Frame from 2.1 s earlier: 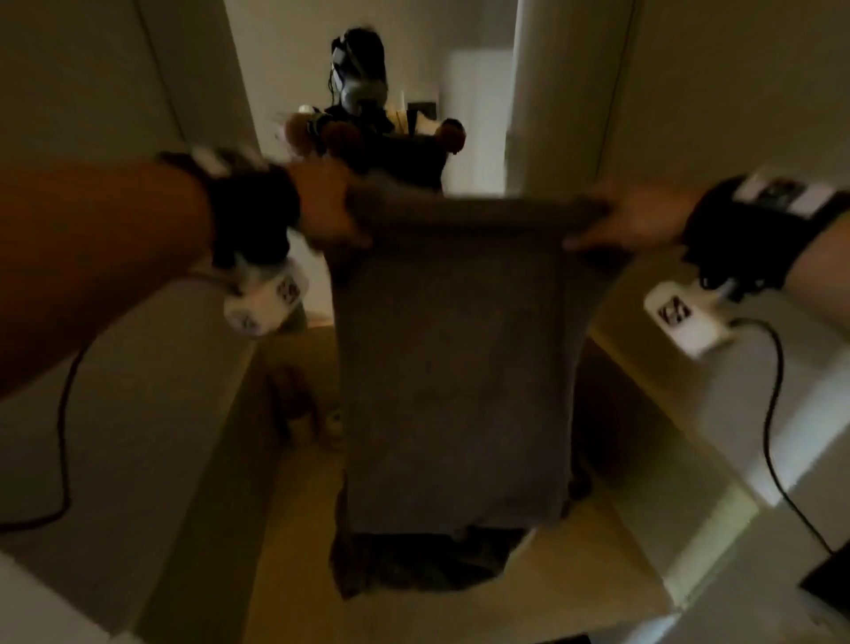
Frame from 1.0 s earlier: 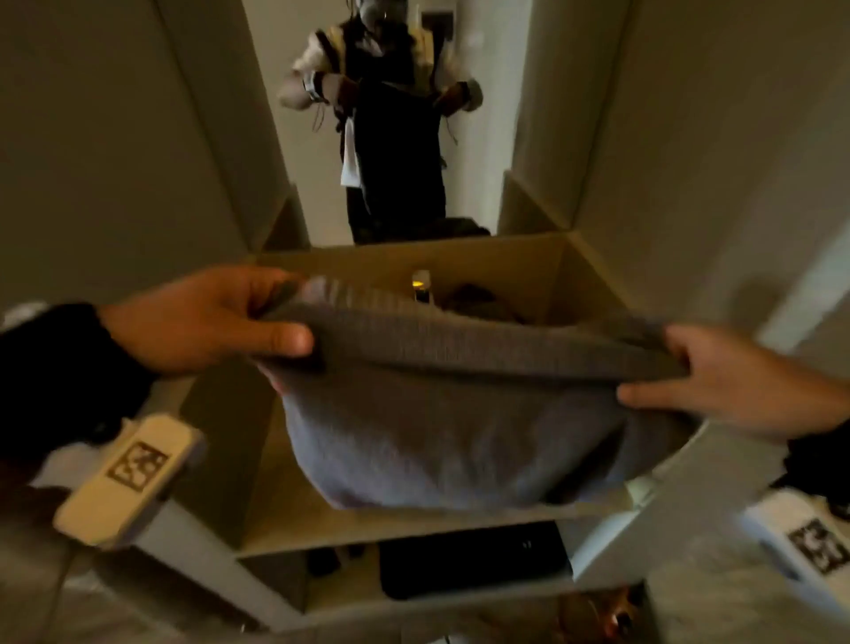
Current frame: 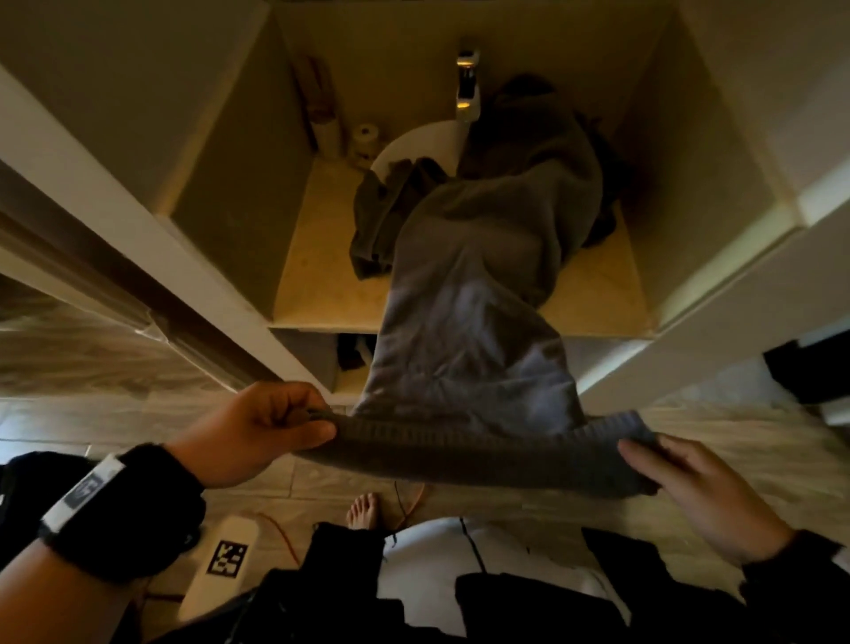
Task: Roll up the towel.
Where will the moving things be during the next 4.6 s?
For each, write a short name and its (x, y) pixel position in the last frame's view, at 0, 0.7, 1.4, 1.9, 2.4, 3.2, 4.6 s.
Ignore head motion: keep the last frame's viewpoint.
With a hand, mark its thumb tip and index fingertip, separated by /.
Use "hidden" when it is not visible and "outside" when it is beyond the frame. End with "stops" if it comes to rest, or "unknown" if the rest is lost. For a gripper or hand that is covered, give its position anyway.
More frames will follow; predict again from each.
large gray towel: (475, 312) (439, 288) (422, 263) (456, 247) (464, 279) (459, 293) (460, 283)
left hand: (325, 444)/(335, 430) (299, 396)/(310, 377) (283, 379)/(295, 354) (318, 368)/(329, 356) (329, 403)/(337, 406) (329, 386)/(327, 388) (327, 411)/(333, 394)
right hand: (614, 448)/(596, 448) (548, 431)/(526, 425) (491, 456)/(501, 407) (543, 402)/(546, 384) (562, 429)/(558, 431) (552, 423)/(547, 433) (554, 453)/(547, 424)

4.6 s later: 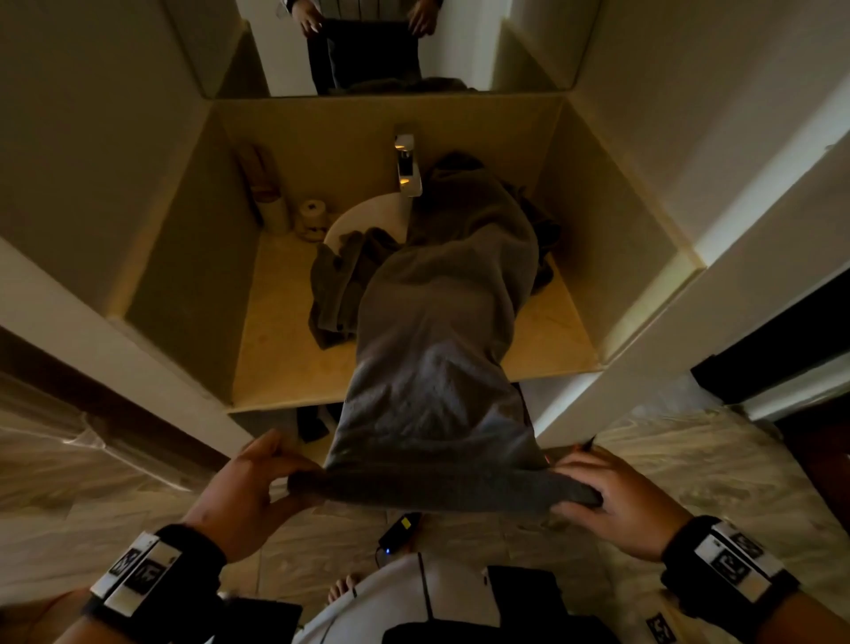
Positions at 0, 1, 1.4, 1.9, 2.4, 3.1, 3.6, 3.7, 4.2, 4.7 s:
large gray towel: (438, 352) (442, 368) (442, 361) (444, 363) (452, 361) (458, 355) (456, 355) (454, 354) (457, 347) (457, 346)
left hand: (322, 504)/(325, 483) (304, 474)/(304, 471) (336, 522)/(325, 478) (324, 513)/(332, 473) (322, 486)/(317, 478) (331, 452)/(347, 437) (338, 511)/(344, 452) (335, 507)/(344, 451) (343, 480)/(343, 453) (352, 455)/(346, 457)
right hand: (553, 506)/(539, 477) (552, 467)/(541, 475) (558, 458)/(544, 444) (560, 521)/(542, 456) (556, 465)/(547, 475) (561, 450)/(550, 441) (549, 521)/(542, 453) (552, 534)/(537, 457) (559, 479)/(549, 440) (559, 430)/(542, 428)

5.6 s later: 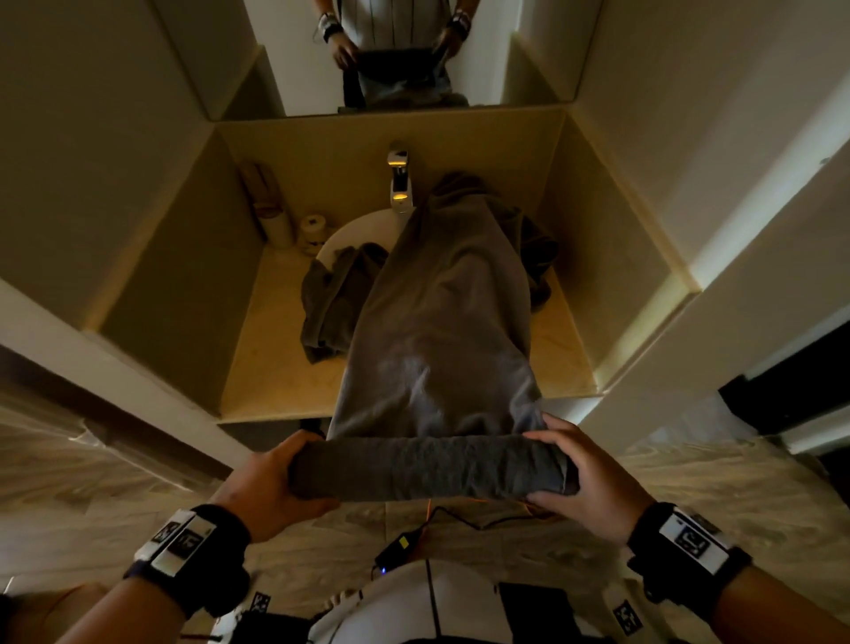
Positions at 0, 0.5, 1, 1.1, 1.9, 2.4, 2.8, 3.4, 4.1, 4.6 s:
large gray towel: (442, 361) (448, 361) (441, 360) (439, 358) (435, 355) (438, 353) (435, 346) stops
left hand: (337, 508)/(331, 450) (335, 507)/(337, 460) (329, 466)/(318, 419) (333, 452)/(315, 419) (325, 504)/(329, 435) (331, 488)/(335, 434) (322, 462)/(322, 424) (317, 442)/(332, 421) (341, 425)/(325, 405) (318, 427)/(326, 405)
right hand: (530, 499)/(525, 436) (546, 500)/(536, 446) (537, 482)/(537, 436) (533, 473)/(534, 436) (528, 455)/(529, 436) (535, 434)/(527, 433) (520, 499)/(530, 405) (529, 463)/(538, 437) (536, 427)/(527, 425) (536, 433)/(527, 426)

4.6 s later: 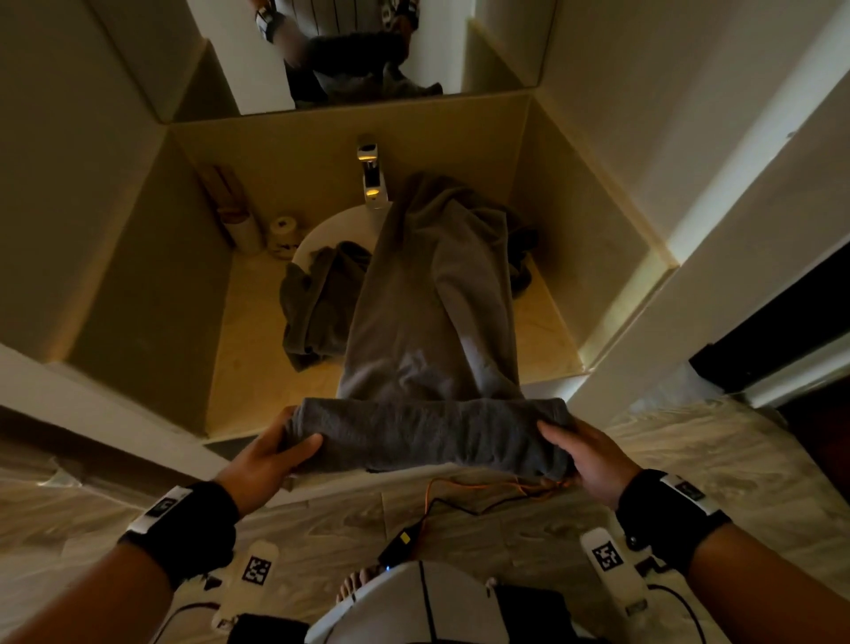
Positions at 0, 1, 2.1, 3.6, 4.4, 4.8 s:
large gray towel: (433, 343) (434, 343) (442, 359) (449, 359) (444, 349) (446, 356)
left hand: (324, 438)/(324, 413) (347, 472)/(324, 396) (344, 480)/(328, 415) (351, 480)/(334, 404) (351, 485)/(345, 417) (347, 495)/(347, 423)
right hand: (539, 418)/(527, 412) (534, 413)/(518, 420) (538, 430)/(530, 421) (543, 484)/(549, 433) (539, 469)/(548, 397) (541, 488)/(550, 431)

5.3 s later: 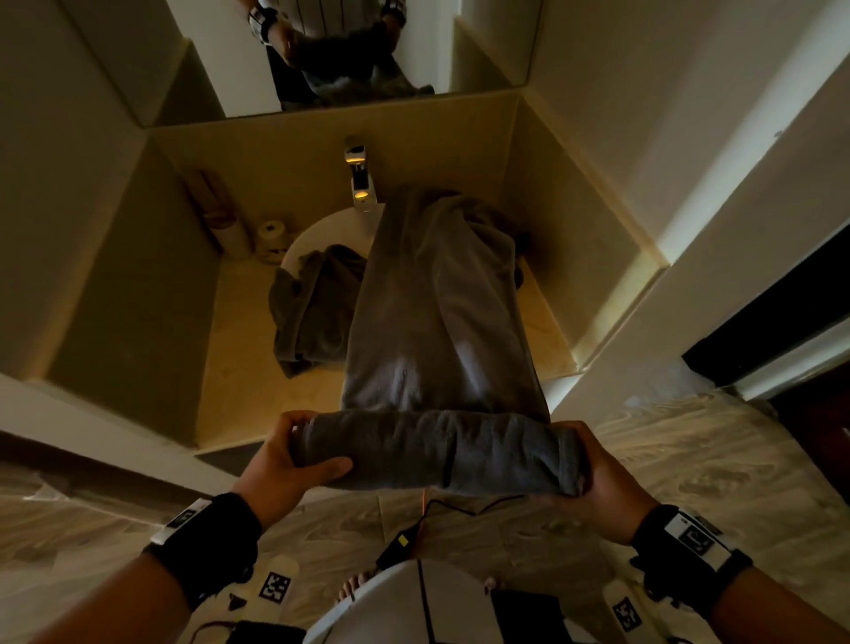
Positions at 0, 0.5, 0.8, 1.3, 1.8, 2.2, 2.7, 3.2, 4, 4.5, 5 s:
large gray towel: (441, 356) (442, 358) (441, 354) (438, 351) (443, 365) (443, 379) (443, 381) (442, 384) (439, 392) (438, 395) (441, 380)
left hand: (348, 475)/(323, 422) (351, 510)/(339, 415) (340, 475)/(338, 422) (343, 444)/(339, 429) (346, 492)/(346, 442) (331, 543)/(358, 457) (337, 539)/(357, 470) (336, 538)/(348, 466) (325, 545)/(344, 473) (324, 526)/(341, 480) (348, 523)/(345, 449)
right hand: (534, 494)/(545, 434) (539, 476)/(551, 437) (541, 443)/(545, 423) (541, 428)/(532, 417) (558, 484)/(551, 443) (548, 536)/(542, 468) (548, 543)/(542, 474) (555, 547)/(549, 477) (561, 572)/(550, 484) (559, 525)/(550, 482) (550, 474)/(539, 463)

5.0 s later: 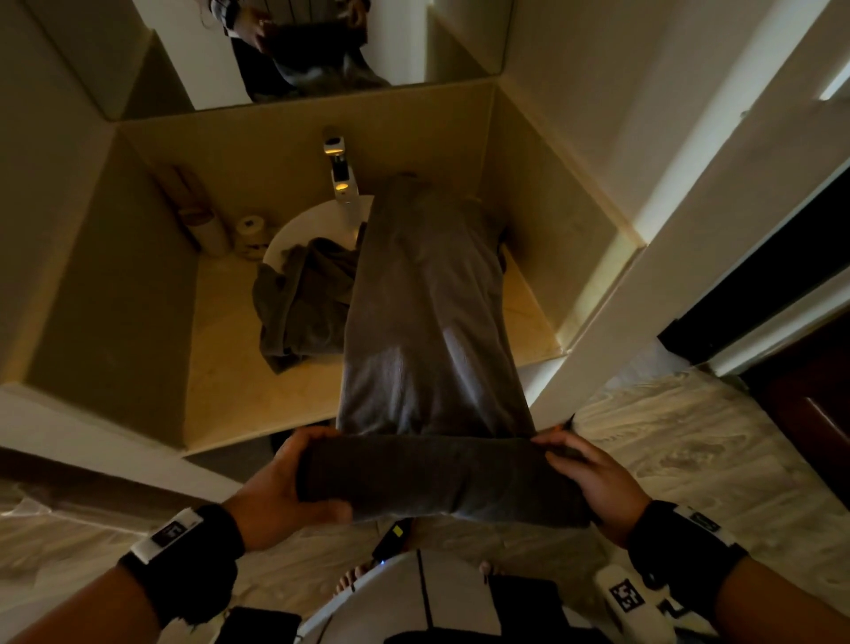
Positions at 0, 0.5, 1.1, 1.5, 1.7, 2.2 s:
large gray towel: (433, 365) (429, 359) (433, 353) (433, 348) (434, 347) (440, 331)
left hand: (350, 509)/(342, 438) (340, 489)/(334, 434) (341, 476)/(335, 434) (329, 436)/(332, 426) (333, 434)/(335, 430) (378, 464)/(347, 377)
right hand: (542, 449)/(531, 441) (534, 525)/(536, 421) (538, 452)/(545, 428) (537, 422)/(530, 424) (531, 415)/(528, 422) (549, 381)/(532, 385)

